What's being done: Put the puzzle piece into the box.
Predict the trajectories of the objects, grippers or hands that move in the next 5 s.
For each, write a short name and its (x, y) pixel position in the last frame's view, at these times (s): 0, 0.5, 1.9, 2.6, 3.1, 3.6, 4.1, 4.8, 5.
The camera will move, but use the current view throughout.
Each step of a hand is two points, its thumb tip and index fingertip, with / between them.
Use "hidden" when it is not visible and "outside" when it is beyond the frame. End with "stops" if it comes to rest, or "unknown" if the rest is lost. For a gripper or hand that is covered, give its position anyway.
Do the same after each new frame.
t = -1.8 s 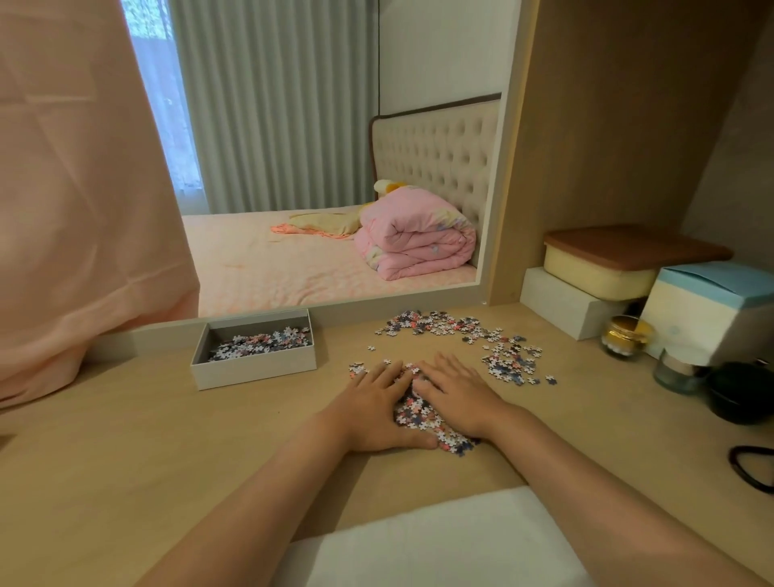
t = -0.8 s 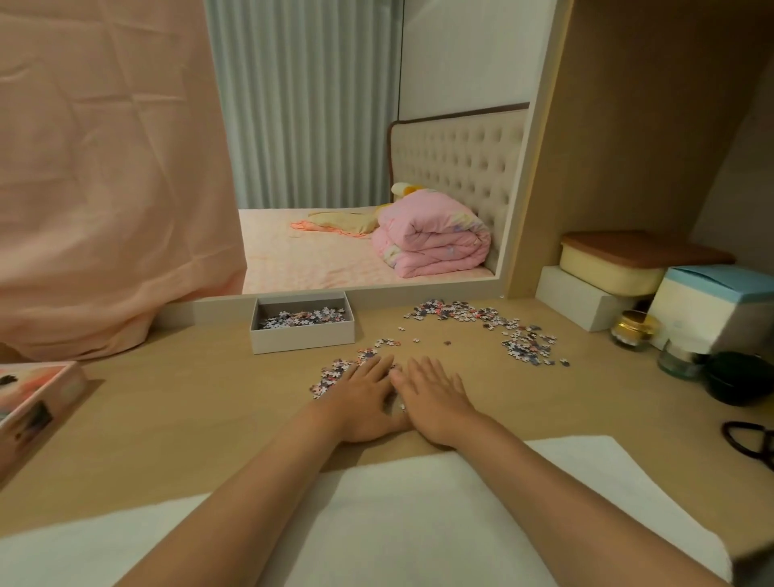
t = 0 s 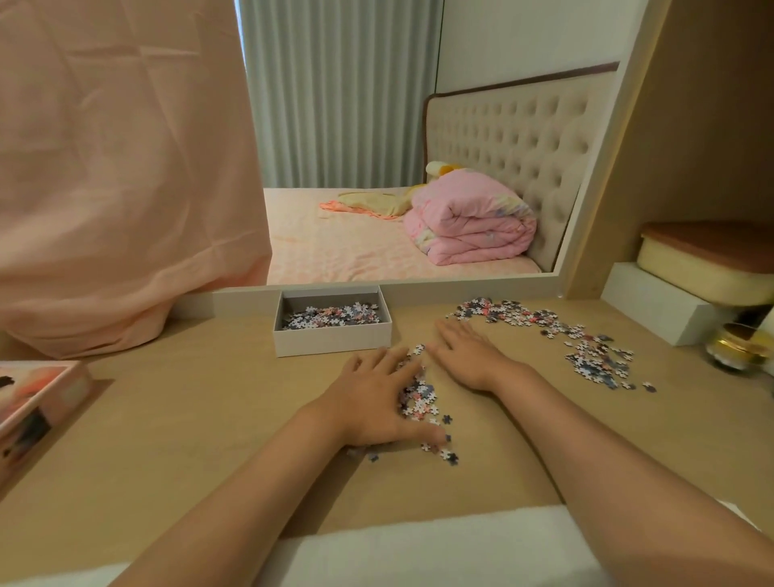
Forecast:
pile of jigsaw puzzle pieces: (417, 402) (399, 403) (375, 407) (375, 416) stops
left hand: (441, 434)/(421, 352) (411, 406)/(411, 368) (339, 340)/(343, 316) (349, 384)/(352, 372) (345, 325)/(347, 318) (339, 314)/(347, 311) (345, 336)/(344, 342) (330, 404)/(338, 382) (338, 402)/(342, 385)
right hand: (426, 342)/(437, 317) (411, 376)/(393, 353) (386, 331)/(368, 324) (361, 388)/(355, 372) (360, 370)/(356, 361) (357, 304)/(353, 305) (362, 338)/(350, 341) (355, 413)/(343, 380) (349, 416)/(343, 372)

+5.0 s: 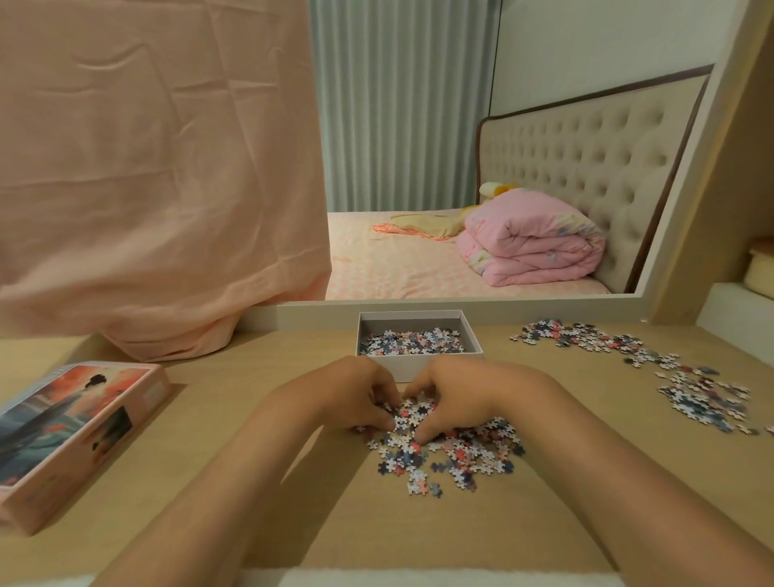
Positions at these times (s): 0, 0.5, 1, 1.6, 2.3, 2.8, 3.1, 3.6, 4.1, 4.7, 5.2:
pile of jigsaw puzzle pieces: (435, 443) (439, 445) (439, 445) (439, 445) (456, 444) (447, 430) (432, 421) (411, 433) stops
handful of jigsaw puzzle pieces: hidden (414, 404) (425, 317) (417, 343) hidden hidden hidden hidden hidden hidden hidden
handful of jigsaw puzzle pieces: hidden hidden hidden hidden hidden hidden hidden (429, 400) (427, 312) (416, 343) hidden
left hand: (397, 422)/(402, 405) (396, 411)/(400, 404) (393, 323)/(396, 319) (411, 353)/(419, 344) (444, 411)/(442, 399) (454, 455)/(446, 394) (438, 451)/(424, 385) (415, 408)/(413, 403) (406, 374)/(404, 377) (409, 341)/(415, 342) (400, 418)/(392, 377)
right hand: (410, 439)/(403, 391) (419, 419)/(408, 405) (431, 323)/(424, 313) (440, 344)/(410, 345) (488, 414)/(471, 414) (471, 465)/(457, 399) (441, 452)/(436, 386) (428, 412)/(420, 397) (417, 322)/(412, 312) (426, 341)/(404, 344) (406, 382)/(393, 373)

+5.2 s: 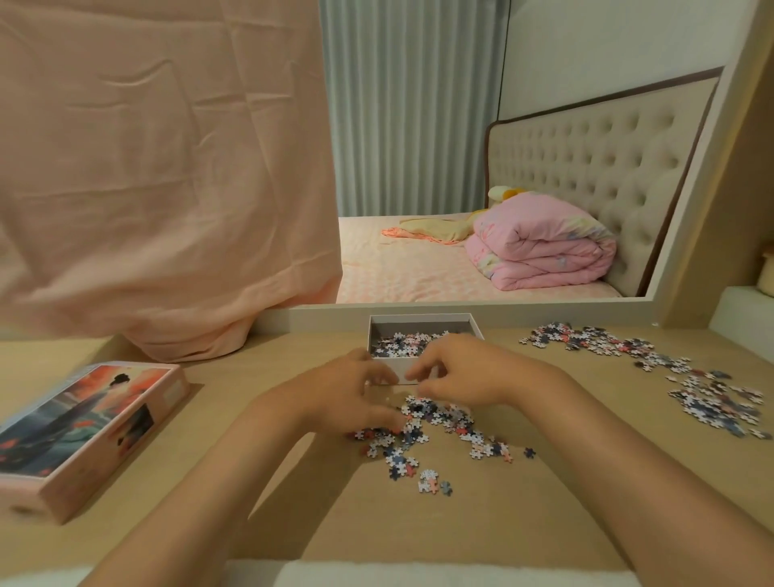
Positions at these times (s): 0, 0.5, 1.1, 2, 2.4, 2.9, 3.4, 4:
pile of jigsaw puzzle pieces: (423, 430) (428, 427) (424, 441) (427, 440) (427, 440) (441, 439) (445, 435) (462, 435)
handful of jigsaw puzzle pieces: hidden hidden (408, 414) (408, 320) (420, 345) hidden hidden hidden
left hand: (410, 418)/(402, 378) (410, 439)/(410, 391) (405, 426)/(404, 406) (403, 323)/(405, 315) (406, 344)/(415, 343) (426, 411)/(423, 392) (450, 483)/(441, 401) (473, 454)/(464, 401)
right hand: (416, 383)/(403, 375) (435, 408)/(423, 384) (408, 426)/(401, 406) (419, 324)/(412, 313) (420, 334)/(426, 338) (455, 388)/(429, 387) (498, 396)/(474, 403) (499, 434)/(476, 404)

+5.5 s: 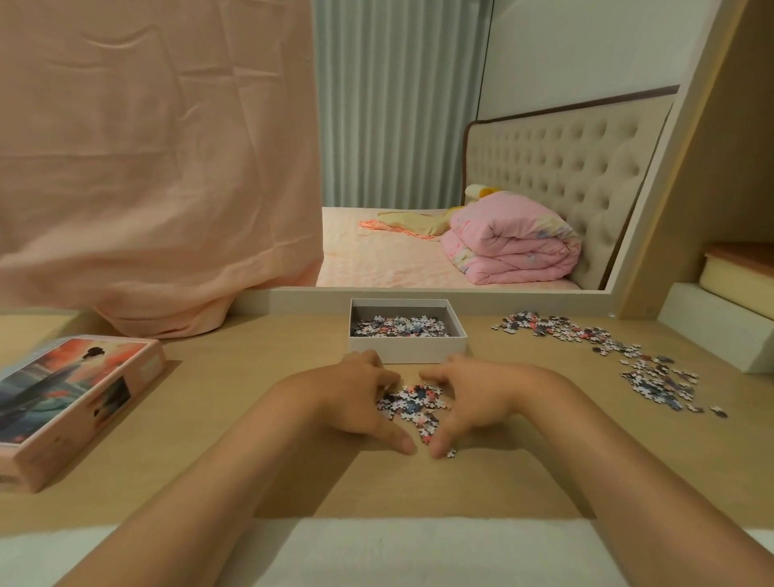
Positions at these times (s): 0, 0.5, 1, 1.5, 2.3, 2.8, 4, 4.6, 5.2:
pile of jigsaw puzzle pieces: (412, 404) (400, 398) (382, 402) (382, 402) (392, 392) (396, 393) (386, 399) stops
handful of jigsaw puzzle pieces: hidden hidden (398, 368) (401, 316) hidden hidden hidden hidden hidden
handful of jigsaw puzzle pieces: hidden hidden hidden hidden hidden hidden (394, 381) (400, 320) (406, 325)
left hand: (414, 446)/(399, 384) (400, 402)/(404, 381) (395, 372)/(398, 364) (392, 314)/(395, 305) (390, 403)/(392, 371) (399, 398)/(399, 371) (393, 395)/(387, 380) (383, 322)/(387, 320) (386, 314)/(394, 308)
right hand: (429, 451)/(417, 370) (411, 411)/(404, 385) (405, 372)/(403, 370) (409, 305)/(400, 300) (433, 370)/(426, 384) (416, 395)/(412, 387) (396, 385)/(400, 386) (412, 318)/(421, 337) (425, 312)/(415, 310)

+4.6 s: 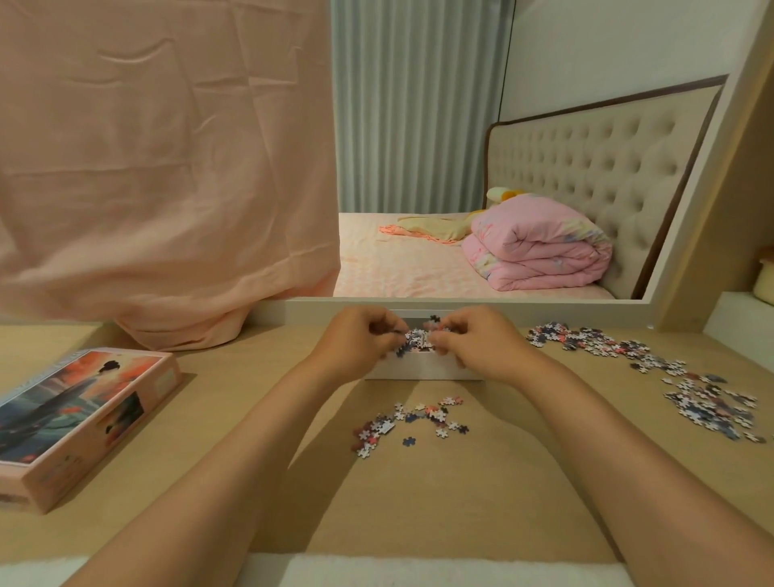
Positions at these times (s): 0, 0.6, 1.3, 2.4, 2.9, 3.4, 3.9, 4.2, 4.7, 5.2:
pile of jigsaw puzzle pieces: (405, 421) (405, 421) (411, 417) (416, 414) (420, 425) stops
handful of jigsaw puzzle pieces: hidden hidden hidden hidden (410, 399) (409, 396) (426, 318) (426, 339) hidden hidden
left hand: (400, 336)/(404, 334) (404, 327)/(412, 320) (385, 432)/(399, 399) (410, 435)/(412, 405) (411, 411)/(414, 402) (408, 408)/(406, 395) (423, 315)/(424, 310) (413, 323)/(421, 322) (371, 446)/(367, 425) (403, 424)/(410, 409)
right hand: (430, 332)/(441, 353) (445, 325)/(434, 322) (451, 412)/(439, 395) (415, 438)/(431, 413) (415, 416)/(414, 411) (408, 407)/(411, 404) (434, 315)/(428, 307) (453, 324)/(430, 316) (417, 390)/(397, 381) (436, 444)/(437, 408)

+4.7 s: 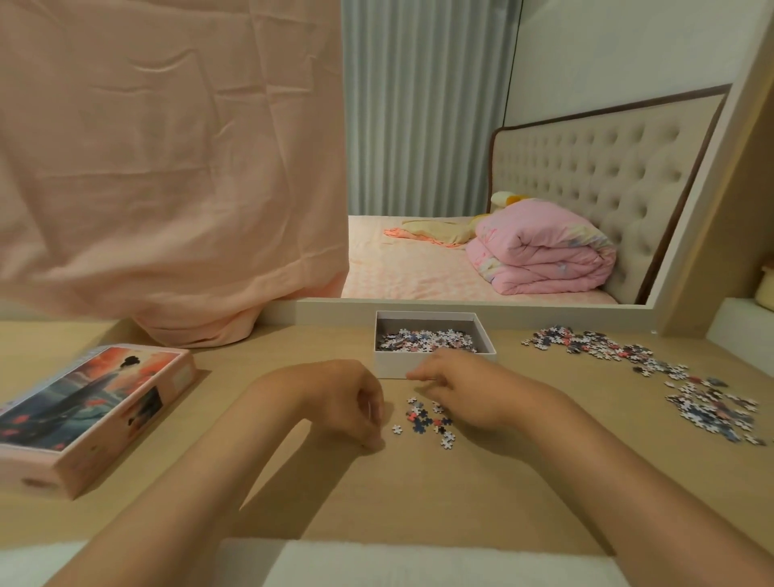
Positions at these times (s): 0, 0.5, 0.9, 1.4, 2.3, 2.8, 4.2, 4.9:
handful of jigsaw puzzle pieces: hidden hidden hidden hidden (419, 411) (426, 322) hidden hidden
left hand: (382, 442)/(377, 423) (412, 422)/(419, 407) (433, 432)/(417, 399) (427, 437)/(422, 402) (417, 417)/(416, 408) (424, 326)/(424, 322) (410, 410)/(410, 401) (415, 417)/(428, 412)
right hand: (425, 389)/(406, 380) (444, 441)/(444, 407) (444, 438)/(437, 394) (439, 434)/(436, 399) (425, 420)/(425, 417) (435, 327)/(430, 320) (422, 416)/(417, 407) (457, 388)/(437, 381)

